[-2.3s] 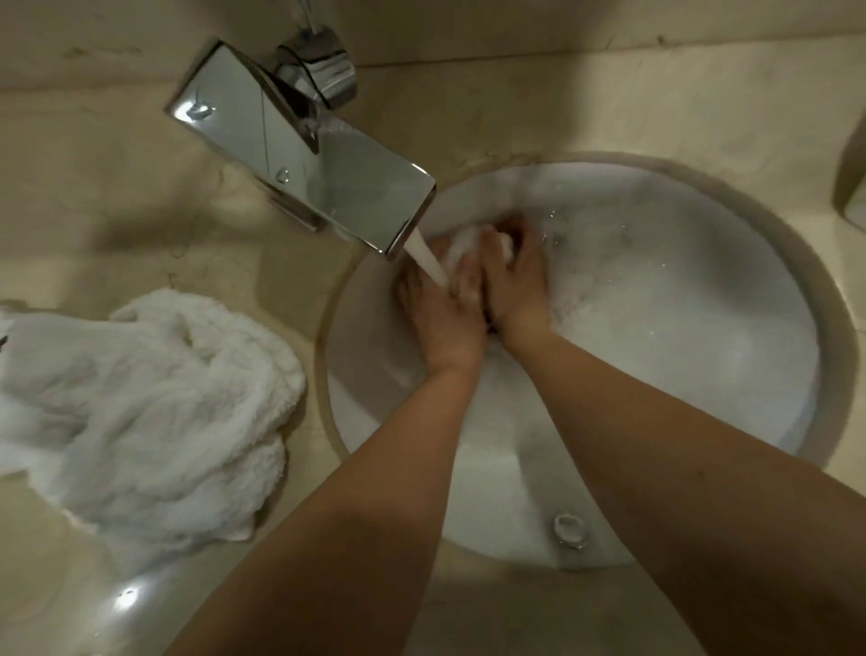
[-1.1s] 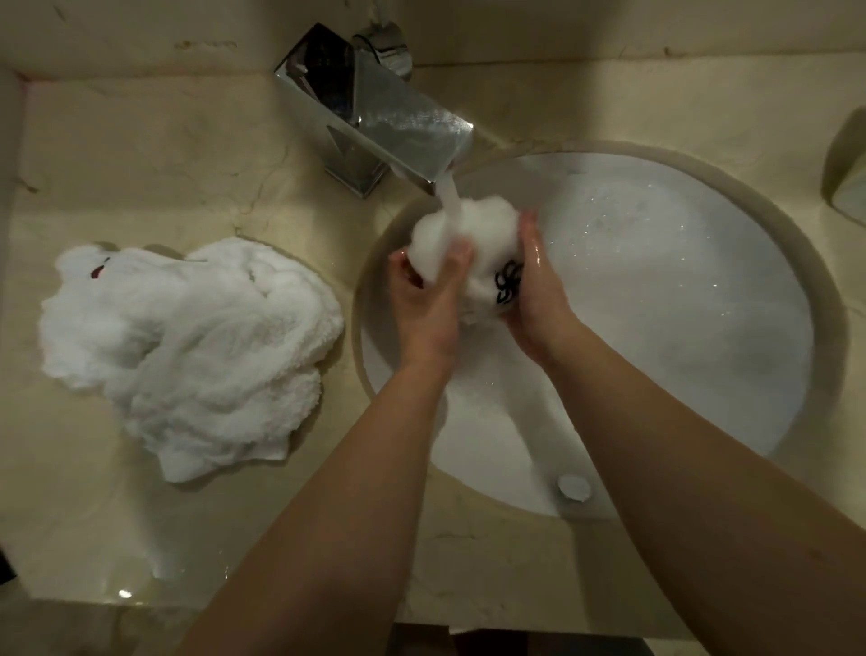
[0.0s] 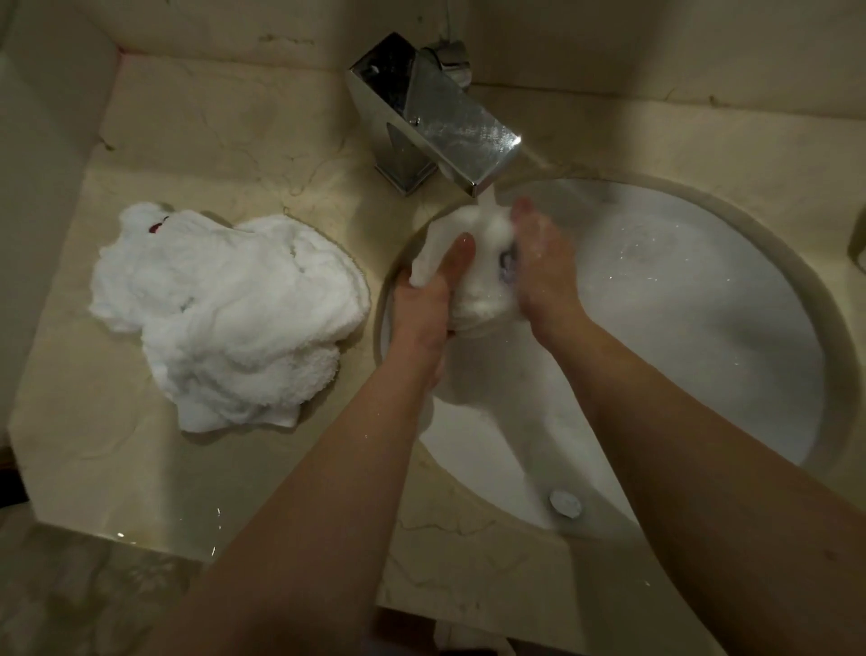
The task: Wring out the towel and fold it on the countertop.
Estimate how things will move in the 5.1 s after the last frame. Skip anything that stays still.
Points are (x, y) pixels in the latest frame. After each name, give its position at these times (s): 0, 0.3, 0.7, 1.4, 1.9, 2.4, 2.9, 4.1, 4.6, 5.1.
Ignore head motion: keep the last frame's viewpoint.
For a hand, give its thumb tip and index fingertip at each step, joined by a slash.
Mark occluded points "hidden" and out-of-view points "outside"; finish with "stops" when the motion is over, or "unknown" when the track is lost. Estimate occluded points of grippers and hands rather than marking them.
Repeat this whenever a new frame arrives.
white towel with dark flower emblem: (476, 268) (487, 252) (473, 250) (470, 262) (542, 271) (785, 191) outside hidden hidden hidden
chrome faucet lever handle: (448, 47) (448, 47) (448, 47) (435, 23) (435, 36) stops
left hand: (475, 235)/(455, 242) (458, 225)/(455, 227) (428, 203)/(439, 221) (425, 214)/(436, 227) (509, 203)/(507, 230) outside/(721, 106) unknown
right hand: (520, 199)/(498, 245) (550, 185)/(511, 218) (510, 59)/(480, 57) (476, 44)/(445, 15) (631, 191)/(601, 202) outside/(834, 130) unknown

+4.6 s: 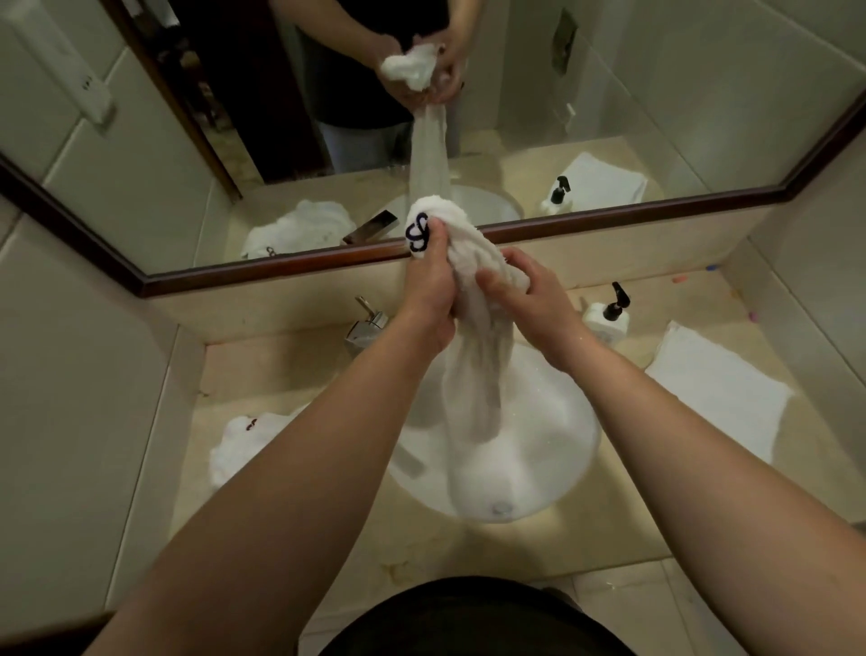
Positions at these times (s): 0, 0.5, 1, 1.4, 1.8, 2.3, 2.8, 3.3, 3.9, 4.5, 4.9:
white towel with dark flower emblem: (476, 308) (498, 297) (484, 305) (498, 308) (523, 311) (540, 322) (547, 312) (549, 329) (556, 321) (531, 324) (529, 325)
left hand: (440, 215)/(477, 241) (511, 279)/(516, 296) (481, 227)/(487, 305) (494, 217)/(492, 302) (540, 323)/(517, 320) (562, 287)/(547, 297) (561, 282)/(529, 309) (550, 350)/(537, 328) (574, 316)/(549, 304) (556, 266)/(537, 270) (540, 243)/(533, 256)
right hand: (470, 273)/(477, 268) (507, 231)/(492, 237) (538, 259)/(555, 298) (487, 284)/(497, 293) (521, 263)/(533, 282) (565, 243)/(534, 292) (541, 266)/(531, 306) (543, 261)/(544, 296) (539, 285)/(525, 289) (558, 243)/(501, 288) (527, 238)/(471, 297)

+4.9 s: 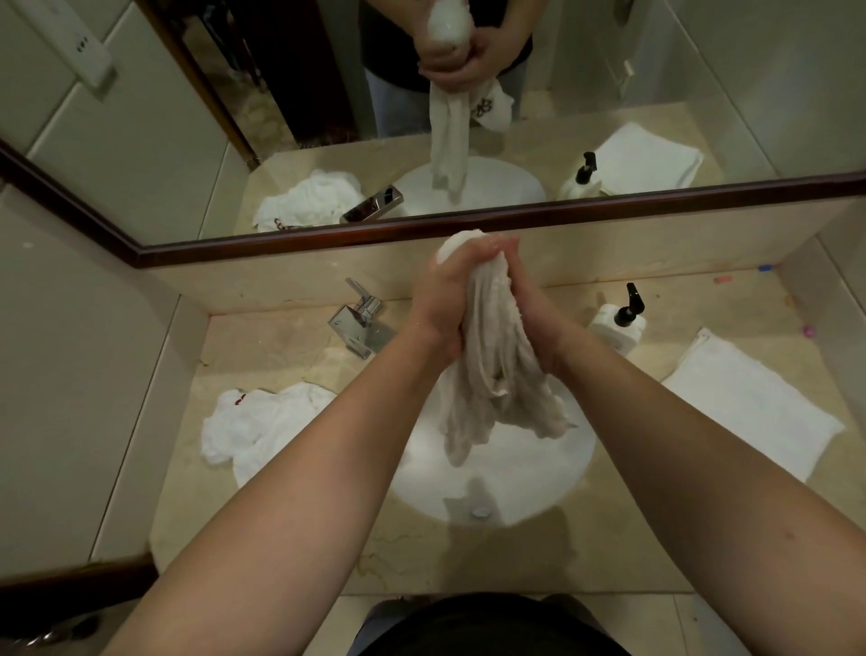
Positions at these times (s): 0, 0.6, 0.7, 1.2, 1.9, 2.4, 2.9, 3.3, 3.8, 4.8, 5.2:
white towel with dark flower emblem: (492, 338) (502, 350) (501, 354) (475, 389) (454, 374) (440, 400) (464, 399) (468, 392) (473, 393) (442, 374) (436, 340)
left hand: (508, 244)/(504, 257) (441, 253)/(490, 280) (451, 253)/(500, 281) (473, 301)/(458, 312) (443, 268)/(455, 280) (454, 314)/(449, 324) (466, 318)/(467, 324) (479, 305)/(472, 313) (468, 334)/(460, 327) (463, 314)/(484, 333) (440, 276)/(448, 291)
right hand: (497, 235)/(435, 299) (481, 330)/(468, 339) (482, 329)/(463, 343) (439, 354)/(443, 371) (441, 309)/(424, 338) (457, 342)/(446, 383) (475, 333)/(452, 368) (500, 309)/(450, 346) (495, 342)/(469, 366) (490, 283)/(464, 315) (457, 279)/(408, 328)

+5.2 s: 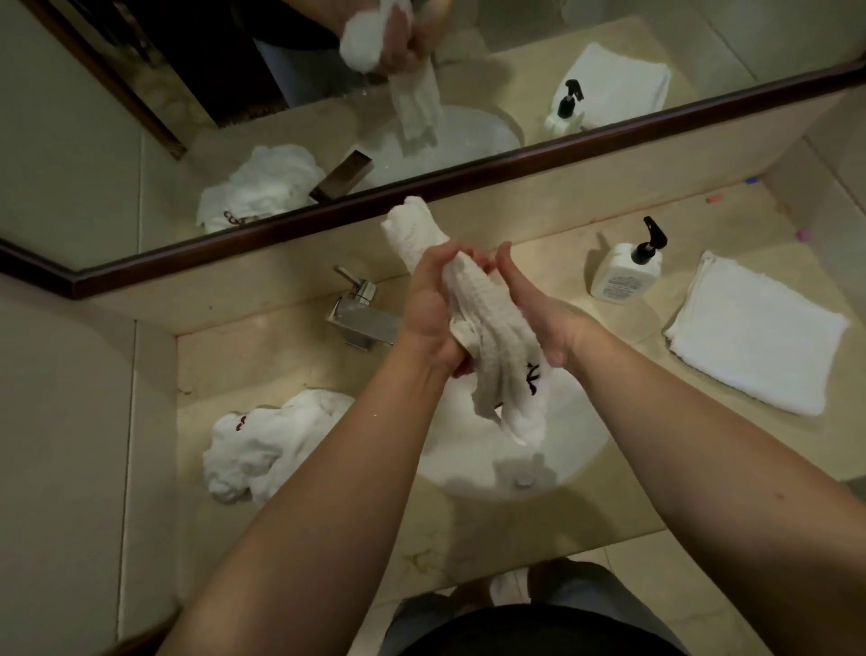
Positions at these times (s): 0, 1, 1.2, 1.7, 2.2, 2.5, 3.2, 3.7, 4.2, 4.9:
white towel with dark flower emblem: (480, 318) (539, 308) (538, 307) (532, 302) (525, 305) (525, 291) (505, 308) (495, 302) (507, 312) (492, 292)
left hand: (476, 243)/(487, 259) (533, 244)/(532, 254) (523, 250)/(536, 258) (528, 254)/(517, 264) (522, 260)/(512, 263) (522, 249)/(531, 246) (503, 279)/(497, 291) (533, 274)/(553, 304) (523, 278)/(537, 284) (499, 266)/(483, 280)
right hand: (493, 244)/(439, 309) (552, 294)/(516, 322) (557, 254)/(515, 295) (546, 265)/(517, 311) (535, 294)/(522, 305) (539, 276)/(515, 301) (529, 286)/(503, 320) (528, 268)/(517, 302) (529, 228)/(511, 285) (491, 330)/(482, 322)

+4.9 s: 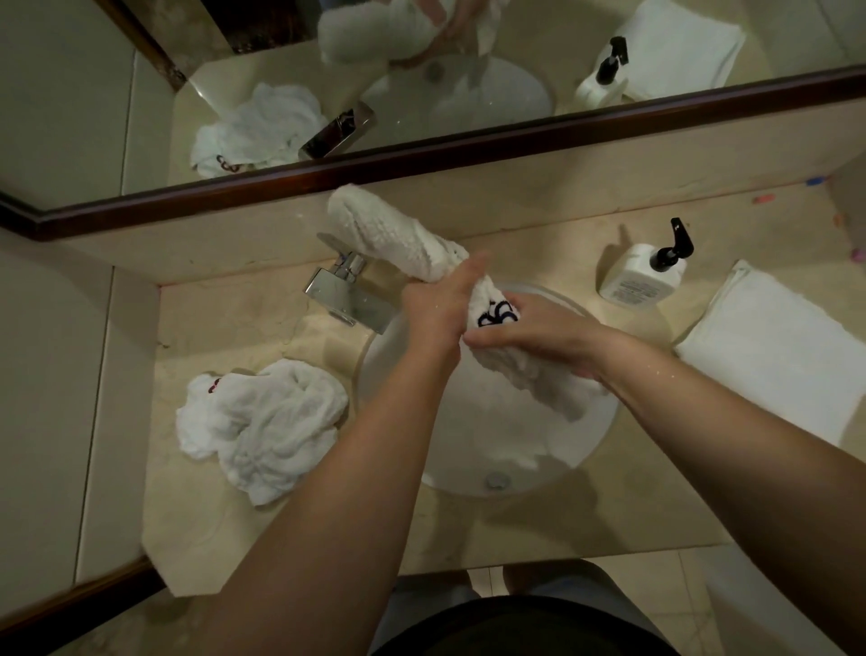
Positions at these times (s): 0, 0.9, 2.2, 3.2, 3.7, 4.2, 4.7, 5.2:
white towel with dark flower emblem: (476, 291) (470, 281) (461, 301) (470, 285) (463, 294) (439, 315) (413, 329) (430, 320)
left hand: (489, 261)/(471, 274) (474, 259)/(478, 265) (471, 270)/(467, 287) (466, 232)/(481, 244) (472, 271)/(469, 282) (449, 286)/(455, 308) (417, 292)/(425, 298) (420, 277)/(427, 291)
right hand: (466, 337)/(461, 323) (476, 294)/(497, 325) (477, 307)/(482, 345) (474, 271)/(477, 336) (478, 287)/(468, 336) (456, 311)/(469, 350) (475, 295)/(464, 310) (471, 316)/(435, 327)

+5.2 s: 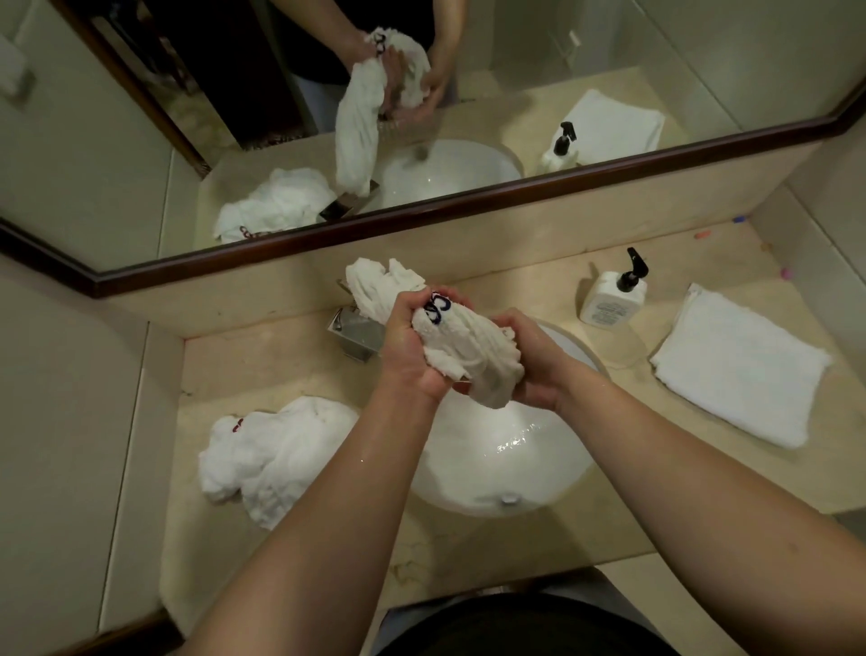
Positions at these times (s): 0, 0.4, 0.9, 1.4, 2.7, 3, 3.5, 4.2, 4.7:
white towel with dark flower emblem: (447, 327) (425, 295) (444, 300) (435, 296) (422, 284) (411, 290) (407, 322) (415, 293) (416, 287)
left hand: (440, 290)/(446, 298) (465, 291)/(454, 298) (462, 280)/(460, 283) (470, 294)/(469, 302) (456, 277)/(450, 280) (447, 300)/(437, 305) (454, 296)/(458, 312) (440, 307)/(433, 278) (459, 295)/(455, 278)
right hand: (478, 325)/(449, 340) (448, 313)/(441, 355) (466, 317)/(464, 357) (462, 316)/(465, 340) (459, 288)/(456, 347) (457, 309)/(451, 358) (458, 308)/(462, 317) (477, 281)/(410, 363) (489, 315)/(474, 344)

